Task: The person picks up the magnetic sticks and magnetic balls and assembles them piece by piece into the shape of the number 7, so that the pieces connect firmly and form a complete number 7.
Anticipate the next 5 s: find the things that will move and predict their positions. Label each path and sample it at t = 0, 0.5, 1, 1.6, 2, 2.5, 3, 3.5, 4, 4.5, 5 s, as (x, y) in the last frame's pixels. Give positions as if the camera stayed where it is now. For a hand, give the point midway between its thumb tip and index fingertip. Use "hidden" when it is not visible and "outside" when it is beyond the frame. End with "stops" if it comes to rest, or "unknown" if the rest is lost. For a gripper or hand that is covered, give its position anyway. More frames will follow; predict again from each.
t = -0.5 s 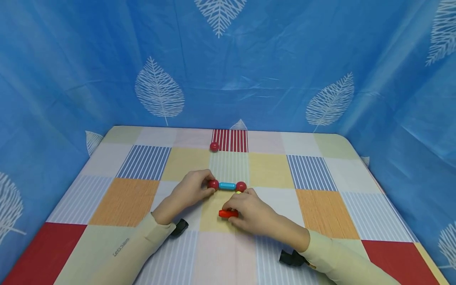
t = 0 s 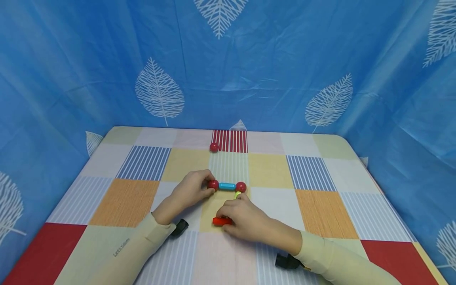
red magnetic stick: (222, 222) (222, 222) (222, 223) (222, 223) (222, 223) (223, 222) (225, 217) (228, 215) (232, 216) (237, 220) (237, 220)
left hand: (216, 188) (216, 188) (215, 187) (216, 187) (216, 183) (223, 224) (224, 222) (228, 222) (234, 223) (225, 199) (210, 161)
right hand: (222, 225) (220, 225) (235, 204) (234, 205) (235, 204) (236, 203) (235, 205) (235, 206) (237, 206) (241, 207) (242, 207)

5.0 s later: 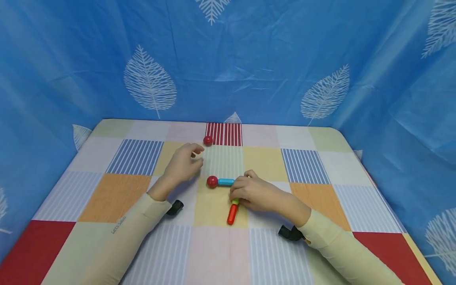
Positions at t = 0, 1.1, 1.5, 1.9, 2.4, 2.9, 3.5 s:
red magnetic ball: (208, 141) (202, 145) (197, 155) (199, 168) (203, 187) (210, 207) (215, 225)
left hand: (203, 155) (204, 145) (198, 156) (201, 171) (208, 189) (213, 210) (218, 227)
right hand: (236, 202) (234, 205) (233, 211) (233, 212) stops

